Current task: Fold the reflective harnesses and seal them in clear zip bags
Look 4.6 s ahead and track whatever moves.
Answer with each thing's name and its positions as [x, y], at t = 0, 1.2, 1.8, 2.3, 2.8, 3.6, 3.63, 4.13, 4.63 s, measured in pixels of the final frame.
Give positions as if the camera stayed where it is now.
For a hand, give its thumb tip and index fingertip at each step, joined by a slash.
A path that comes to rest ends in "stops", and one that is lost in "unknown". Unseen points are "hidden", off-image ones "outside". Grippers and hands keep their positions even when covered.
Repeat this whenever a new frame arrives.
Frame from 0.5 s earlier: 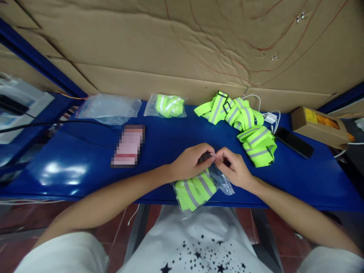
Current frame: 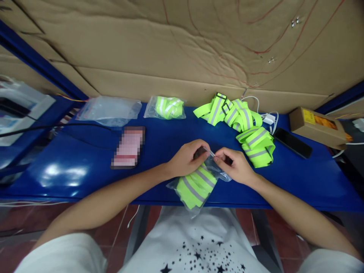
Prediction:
clear zip bag with folded neon harness: [197, 184] [197, 180] [188, 127] [189, 132] [188, 118] [200, 116] stops
neon reflective harness with black buckle: [214, 109] [214, 109] [214, 109] [214, 106] [235, 69] [224, 143] [223, 144] [214, 144] [216, 148]
left hand: [209, 153]/[209, 153] [202, 144]/[205, 148] [199, 151]/[208, 152] [204, 166]/[206, 165] [192, 144]/[197, 136] [198, 144]/[204, 140] [200, 146]/[205, 138] [207, 154]/[205, 128] [207, 167]/[212, 139]
right hand: [215, 159]/[216, 161] [214, 158]/[213, 159] [216, 156]/[212, 155] [214, 110]/[204, 106] [234, 91]/[241, 72] [227, 147]/[228, 130] [226, 148]/[226, 131] [217, 157]/[217, 134] [219, 151]/[220, 136]

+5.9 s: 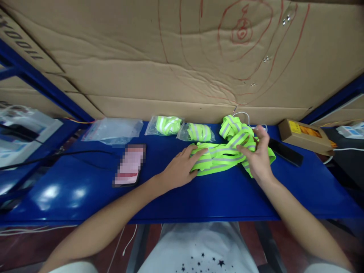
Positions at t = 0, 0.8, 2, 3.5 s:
neon reflective harness with black buckle: [223, 155] [209, 167] [217, 175] [217, 170]
left hand: [194, 170]/[207, 151] [202, 161]/[205, 152] [207, 179]/[211, 156] [202, 164]/[203, 151]
right hand: [237, 145]/[257, 126] [212, 172]/[210, 151] [223, 161]/[223, 150] [212, 149]/[202, 141]

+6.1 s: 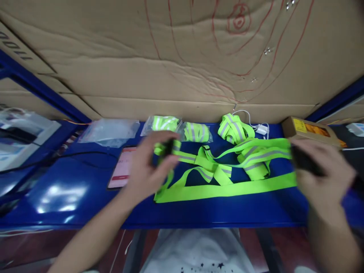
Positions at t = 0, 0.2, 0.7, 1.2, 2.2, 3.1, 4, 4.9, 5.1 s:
neon reflective harness with black buckle: [215, 173] [208, 175] [206, 175] [206, 177] [205, 190] [205, 191] [208, 198] [209, 204] [210, 204]
left hand: [175, 158]/[173, 135] [212, 187]/[212, 163] [209, 186]/[209, 161] [211, 198]/[217, 170] [203, 197]/[208, 173] [212, 190]/[217, 172] [215, 201]/[217, 193] [213, 213]/[219, 220] [212, 213]/[219, 222]

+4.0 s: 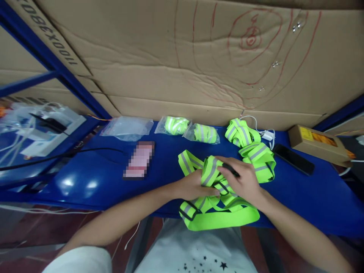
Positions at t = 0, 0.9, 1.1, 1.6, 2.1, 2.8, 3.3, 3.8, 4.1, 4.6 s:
neon reflective harness with black buckle: [215, 191] [216, 195] [216, 196] [213, 193] [211, 195] [211, 191] [207, 192] [209, 182] [224, 176] [230, 154]
left hand: [221, 195]/[223, 190] [220, 203]/[224, 212] [219, 203]/[224, 214] [212, 198]/[214, 138] [220, 180]/[224, 175] [222, 193]/[229, 203] [216, 188]/[214, 186] [196, 181]/[233, 182] [217, 193]/[247, 186] [210, 195]/[223, 195]
right hand: [218, 170]/[214, 163] [223, 161]/[221, 155] [218, 160]/[217, 156] [228, 177]/[221, 173] [209, 166]/[199, 162] [206, 160]/[204, 166] [204, 179]/[195, 158] [218, 154]/[205, 143] [235, 145]/[226, 128] [252, 117]/[255, 104]

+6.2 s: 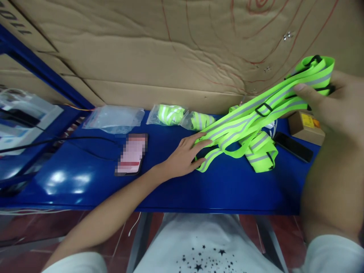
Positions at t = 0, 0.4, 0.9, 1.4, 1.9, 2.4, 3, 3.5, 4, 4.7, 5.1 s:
neon reflective harness with black buckle: [260, 114] [260, 130] [224, 169] [213, 172] [218, 186] [215, 193] [206, 200] [217, 190] [214, 192] [209, 204] [214, 202]
left hand: [204, 158]/[212, 143] [246, 165]/[243, 90] [235, 197]/[231, 203] [227, 190]/[226, 199] [221, 228]/[254, 215] [229, 191]/[235, 168] [227, 185]/[229, 176] [231, 196]/[240, 192] [226, 193]/[230, 198] [227, 190]/[235, 183] [225, 200]/[242, 197]
right hand: [292, 88]/[294, 80] [261, 137]/[259, 109] [230, 154]/[221, 139] [219, 156]/[214, 158] [219, 193]/[214, 170] [228, 160]/[230, 149] [218, 165]/[217, 151] [229, 155]/[230, 145] [225, 154]/[218, 150] [212, 176]/[206, 160] [216, 172]/[213, 157]

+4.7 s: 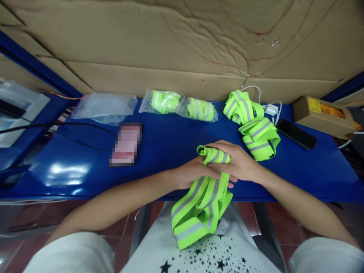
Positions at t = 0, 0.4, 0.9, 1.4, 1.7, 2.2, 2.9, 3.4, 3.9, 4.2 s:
neon reflective harness with black buckle: [205, 193] [210, 191] [217, 169] [216, 176] [212, 171] [219, 161] [233, 136] [223, 158] [233, 143] [230, 144]
left hand: [224, 179]/[232, 172] [221, 189]/[240, 186] [219, 191]/[228, 187] [219, 188]/[229, 188] [222, 183]/[227, 174] [223, 174]/[223, 153] [216, 153]/[202, 119] [224, 168]/[224, 142] [218, 153]/[215, 152] [215, 150]/[208, 154]
right hand: [208, 166]/[203, 149] [213, 161]/[210, 146] [223, 153]/[220, 143] [218, 148]/[216, 144] [213, 171]/[208, 143] [214, 159]/[211, 139] [236, 129]/[236, 121] [224, 159]/[223, 138] [231, 136]/[241, 117] [231, 131]/[233, 121]

